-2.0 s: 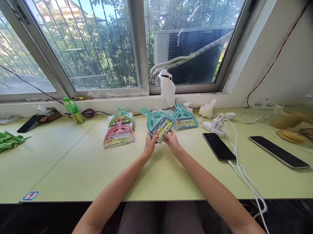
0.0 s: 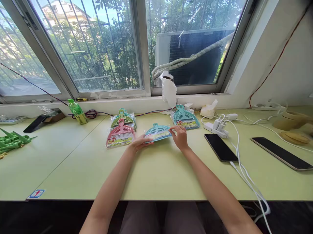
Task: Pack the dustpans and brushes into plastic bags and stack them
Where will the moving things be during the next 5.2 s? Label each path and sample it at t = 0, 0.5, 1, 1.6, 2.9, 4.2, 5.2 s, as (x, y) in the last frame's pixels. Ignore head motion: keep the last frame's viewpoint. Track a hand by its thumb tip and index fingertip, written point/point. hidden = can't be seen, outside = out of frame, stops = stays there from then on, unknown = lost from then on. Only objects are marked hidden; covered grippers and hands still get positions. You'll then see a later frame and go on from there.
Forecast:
right hand: (170, 129)/(169, 130) (163, 137)/(163, 130) (168, 131)/(168, 134) (171, 129)/(171, 132) (168, 138)/(172, 129) (167, 135)/(167, 133) (166, 135)/(166, 132)

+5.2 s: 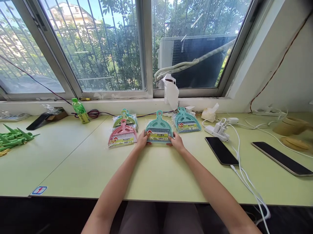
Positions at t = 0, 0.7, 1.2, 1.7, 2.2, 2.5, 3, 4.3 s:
left hand: (152, 132)/(150, 131) (158, 136)/(145, 125) (158, 134)/(143, 126) (159, 135)/(143, 125) (157, 134)/(144, 126) (156, 134)/(145, 126) (151, 135)/(147, 126) (150, 136)/(148, 127)

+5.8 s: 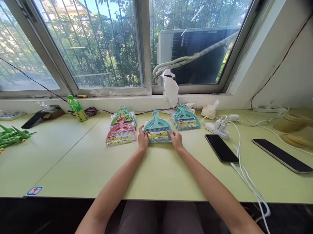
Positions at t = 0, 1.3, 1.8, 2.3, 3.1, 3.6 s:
bagged teal dustpan and brush set: (157, 129) (161, 128) (159, 130) (159, 131) (149, 126) (148, 124)
left hand: (147, 132)/(144, 126) (157, 139)/(165, 134) (154, 138)/(162, 135) (156, 139)/(160, 135) (148, 134)/(149, 130) (146, 133)/(149, 124)
right hand: (168, 130)/(169, 136) (171, 130)/(170, 132) (170, 127)/(168, 133) (187, 129)/(186, 123) (199, 135)/(198, 129) (187, 130)/(192, 124)

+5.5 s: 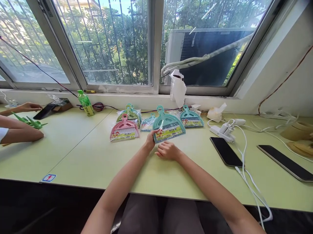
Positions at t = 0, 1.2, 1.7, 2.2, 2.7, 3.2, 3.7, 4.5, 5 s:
teal dustpan: (167, 125) (163, 126) (159, 128) (163, 128) (163, 128) (164, 130) (161, 130) (165, 133) (165, 140)
teal hand brush with blue bristles: (167, 124) (162, 125) (158, 127) (162, 127) (162, 127) (163, 128) (161, 129) (168, 131) (187, 127)
colorful paper label card: (168, 133) (168, 133) (166, 135) (171, 133) (171, 133) (174, 135) (202, 143) stops
clear plastic bag: (168, 127) (164, 128) (150, 123) (136, 117) (127, 120) (125, 123) stops
left hand: (156, 129)/(158, 129) (151, 125)/(157, 129) unknown
right hand: (157, 151)/(161, 152) (171, 130)/(173, 128) (166, 132)/(169, 129) (171, 130)/(174, 129) (171, 129)/(173, 129) (172, 134)/(172, 132) (177, 128)/(175, 126) (169, 130)/(171, 129) (186, 120)/(184, 124)

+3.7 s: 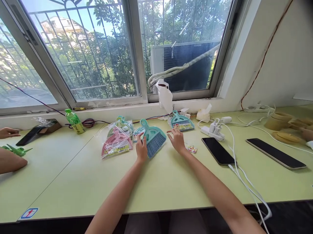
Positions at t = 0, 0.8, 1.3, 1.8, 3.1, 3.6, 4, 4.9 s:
teal dustpan: (153, 138) (157, 141) (159, 149) (160, 155) (169, 155) stops
teal hand brush with blue bristles: (153, 138) (160, 138) (177, 132) (182, 150) (170, 154) stops
left hand: (145, 137)/(144, 133) (157, 144)/(156, 138) unknown
right hand: (168, 135)/(166, 133) (159, 138)/(161, 137) (173, 126)/(173, 130) (176, 144)/(179, 143) (164, 148)/(166, 146) (162, 149)/(164, 147) stops

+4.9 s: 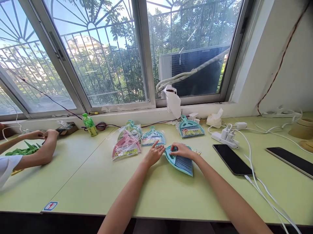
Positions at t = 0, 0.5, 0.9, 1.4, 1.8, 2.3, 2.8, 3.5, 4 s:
teal dustpan: (179, 161) (179, 162) (178, 161) (179, 160) (180, 161) (181, 160) (180, 158) (171, 147) (153, 138)
teal hand brush with blue bristles: (179, 160) (179, 161) (178, 161) (180, 159) (181, 161) (181, 159) (180, 158) (171, 146) (154, 137)
colorful paper label card: (198, 153) (198, 153) (198, 153) (198, 153) (198, 153) (198, 153) (198, 153) (198, 153) (176, 146)
left hand: (162, 151)/(166, 150) (160, 151)/(164, 147) (157, 149)/(161, 146) (158, 150)/(163, 147) (159, 152)/(165, 149) (160, 152)/(166, 149) (160, 152)/(166, 150) (166, 145)/(163, 140) (154, 142)/(141, 137)
right hand: (170, 154)/(172, 152) (169, 155)/(171, 153) (169, 154)/(170, 152) (170, 153)/(172, 152) (171, 154)/(172, 152) (172, 153)/(173, 151) (171, 153)/(172, 151) (176, 138)/(174, 137) (180, 149)/(172, 145)

